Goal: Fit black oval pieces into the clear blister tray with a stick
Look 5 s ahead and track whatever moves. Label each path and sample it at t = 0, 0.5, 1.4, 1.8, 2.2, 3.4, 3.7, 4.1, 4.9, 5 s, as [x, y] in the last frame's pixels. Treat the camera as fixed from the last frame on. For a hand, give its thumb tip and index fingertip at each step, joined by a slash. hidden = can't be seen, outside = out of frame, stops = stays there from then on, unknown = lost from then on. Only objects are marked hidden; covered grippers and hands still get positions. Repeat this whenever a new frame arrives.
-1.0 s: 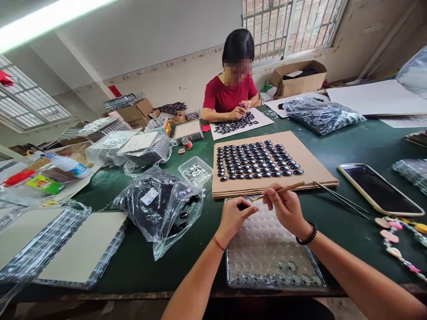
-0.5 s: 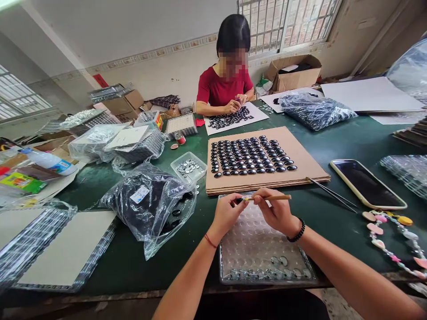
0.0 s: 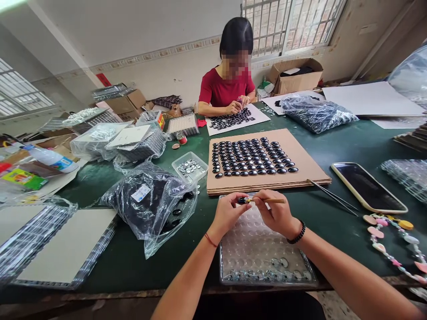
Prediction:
thin wooden stick: [266, 200] [263, 204] [267, 189] [255, 189] [255, 189] [278, 132] [281, 133] [302, 223] [265, 185] [258, 189]
black oval piece: [242, 201] [240, 202] [238, 203] [237, 200] [238, 198] [272, 139] stops
black oval piece: hidden hidden hidden hidden hidden [231, 202] [236, 198] [237, 194] [237, 201] [237, 203]
left hand: [252, 205]/[248, 198] [250, 203]/[248, 198] [240, 196]/[244, 196] [245, 198]/[244, 192] [246, 198]/[245, 191] [231, 199]/[229, 187] [235, 196]/[237, 190] [236, 194]/[237, 187] [246, 200]/[244, 203] [246, 200]/[246, 194]
right hand: [256, 200]/[255, 205] [253, 203]/[253, 208] [268, 178]/[262, 195] [244, 199]/[243, 198] [245, 197]/[241, 194] [274, 139]/[272, 139] [274, 134]/[273, 135] [286, 221]/[282, 224] [257, 191]/[261, 197] [250, 191]/[252, 196]

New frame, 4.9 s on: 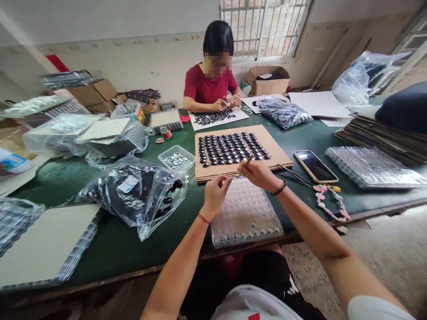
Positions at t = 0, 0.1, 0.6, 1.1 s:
thin wooden stick: [246, 165] [241, 170] [242, 179] [243, 177]
left hand: [232, 179]/[230, 184] [231, 180]/[231, 176] [232, 182]/[230, 182] [223, 177]/[223, 181]
right hand: [240, 170]/[243, 176] [234, 172]/[236, 177] [235, 180]/[235, 183] [236, 178]/[236, 182]

